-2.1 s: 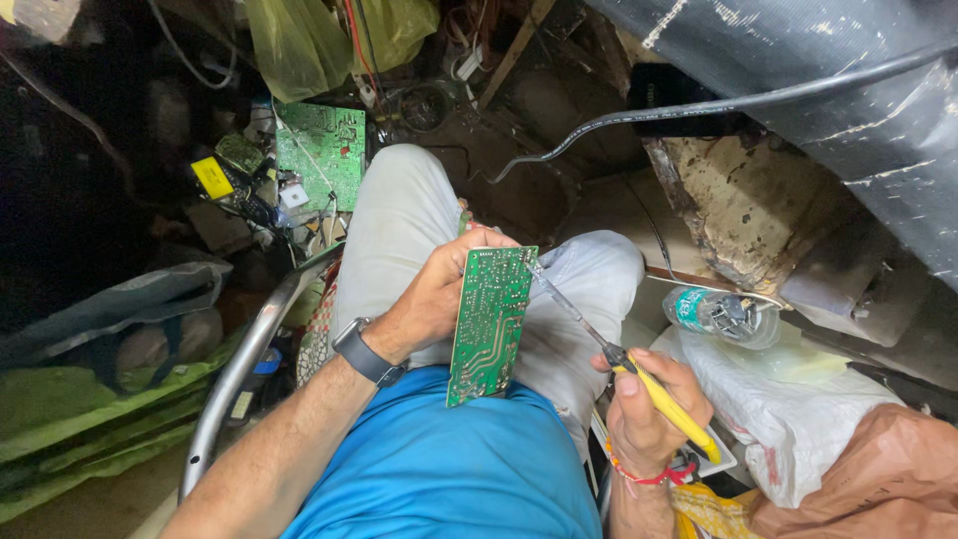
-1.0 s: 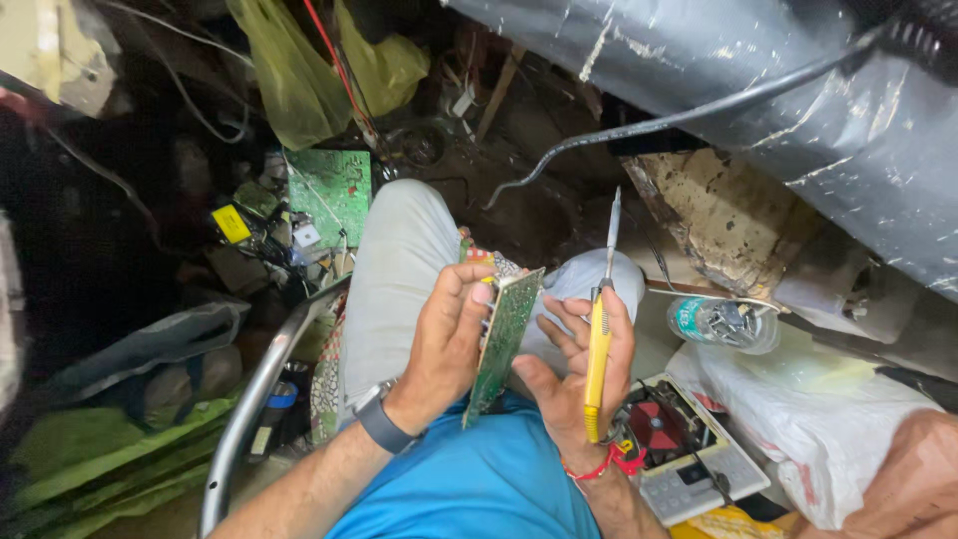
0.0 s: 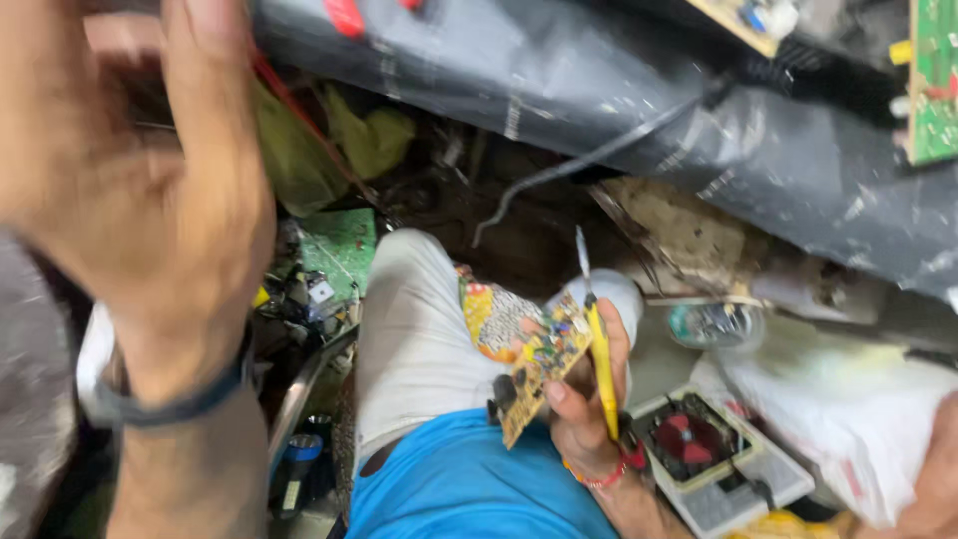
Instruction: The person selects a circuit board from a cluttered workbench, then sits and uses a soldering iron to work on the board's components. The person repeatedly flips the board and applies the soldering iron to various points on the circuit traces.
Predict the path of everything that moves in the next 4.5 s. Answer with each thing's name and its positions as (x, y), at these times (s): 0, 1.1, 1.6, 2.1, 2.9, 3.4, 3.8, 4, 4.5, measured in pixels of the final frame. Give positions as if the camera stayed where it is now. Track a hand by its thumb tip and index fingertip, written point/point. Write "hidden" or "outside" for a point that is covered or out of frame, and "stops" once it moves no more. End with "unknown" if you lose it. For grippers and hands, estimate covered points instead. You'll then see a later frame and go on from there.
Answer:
small green and tan circuit board: (545, 370) (546, 363) (536, 365) (521, 380) (454, 362) (449, 362) (456, 367) stops
yellow-handled soldering iron: (597, 332) (669, 349) (664, 339) (624, 352) (645, 376) (619, 393) (606, 386) stops
left hand: (342, 162)/(274, 74) (489, 419)/(465, 317) (486, 426)/(462, 315) (544, 421)/(530, 323) (402, 297)/(454, 306) (400, 267)/(452, 288) (425, 281)/(461, 295) (429, 284)/(466, 296) (433, 283)/(471, 294)
right hand: (552, 388)/(599, 299) (622, 384)/(678, 326) (611, 376)/(674, 318) (556, 399)/(631, 330) (651, 402)/(654, 374) (632, 409)/(625, 380) (620, 399)/(616, 371) stops

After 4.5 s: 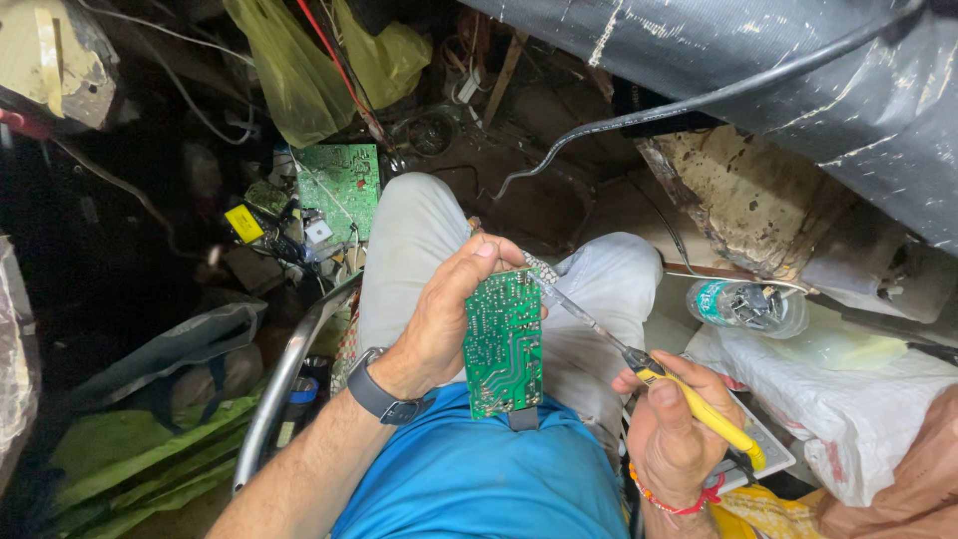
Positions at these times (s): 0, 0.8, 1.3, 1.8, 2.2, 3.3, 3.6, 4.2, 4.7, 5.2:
small green and tan circuit board: (503, 343) (503, 345) (503, 345) (502, 346) (507, 343) (654, 339) (706, 350) (749, 359) outside outside
yellow-handled soldering iron: (650, 371) (648, 369) (647, 369) (648, 370) (653, 370) (754, 444) (773, 449) (792, 454) outside outside
left hand: (485, 245)/(522, 261) (484, 250)/(517, 264) (486, 253)/(516, 265) (490, 253)/(521, 268) (480, 247)/(528, 278) (659, 372)/(674, 324) (714, 384)/(729, 342) (752, 393)/(766, 354) outside outside
right hand: (671, 389)/(664, 358) (668, 387)/(663, 356) (669, 387)/(663, 356) (670, 387)/(664, 356) (674, 386)/(667, 356) (770, 465)/(762, 434) (797, 479)/(793, 447) (812, 487)/(807, 455) outside outside

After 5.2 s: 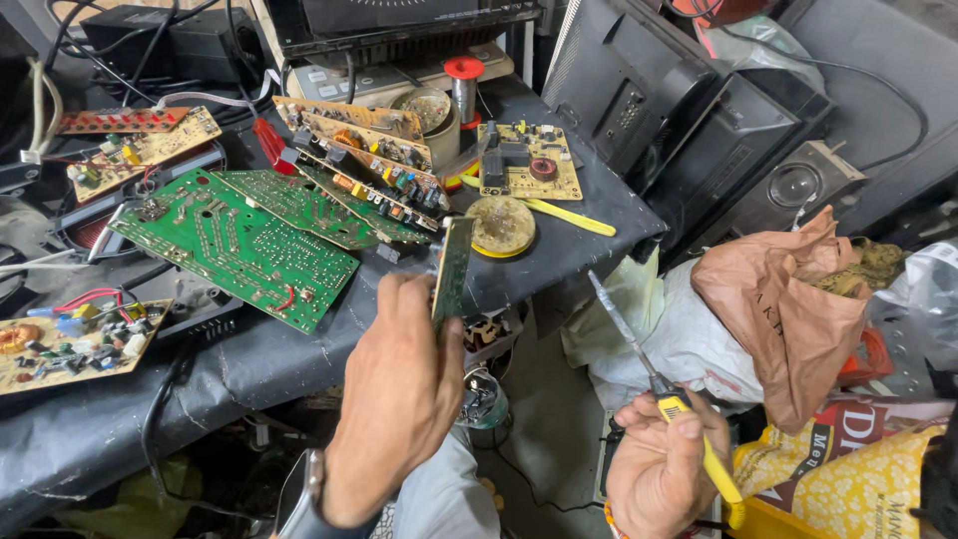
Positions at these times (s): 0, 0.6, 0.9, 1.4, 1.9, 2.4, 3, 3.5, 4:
small green and tan circuit board: (451, 284) (392, 452) (376, 478) (378, 483) (380, 480) (378, 478) (387, 479) (436, 401) (489, 275)
yellow-handled soldering iron: (669, 397) (562, 345) (602, 412) (572, 458) (572, 457) (569, 459) (572, 464) (610, 437) (705, 408)
left hand: (453, 329)/(434, 283) (390, 472)/(402, 410) (372, 499)/(388, 436) (374, 506)/(387, 447) (377, 501)/(392, 448) (377, 499)/(391, 445) (385, 501)/(399, 445) (442, 438)/(434, 398) (484, 317)/(471, 294)
right hand: (697, 425)/(677, 398) (555, 360)/(579, 341) (609, 438)/(620, 403) (594, 475)/(581, 446) (593, 476)/(580, 445) (593, 479)/(579, 447) (596, 482)/(582, 451) (634, 458)/(620, 427) (719, 434)/(714, 405)

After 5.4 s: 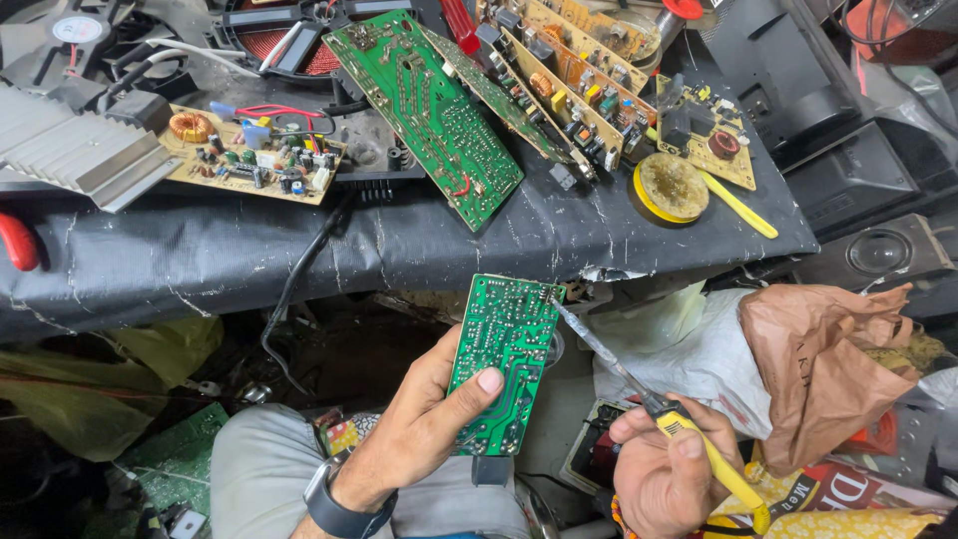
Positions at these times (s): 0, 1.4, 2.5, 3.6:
small green and tan circuit board: (501, 367) (564, 340) (504, 381) (462, 407)
yellow-handled soldering iron: (666, 415) (703, 409) (751, 368) (749, 388)
left hand: (495, 374)/(519, 338) (565, 373)/(563, 338) (503, 391)/(528, 348) (448, 406)/(486, 374)
right hand: (694, 442)/(674, 408) (744, 435)/(714, 413) (765, 387)/(768, 365) (764, 404)/(768, 375)

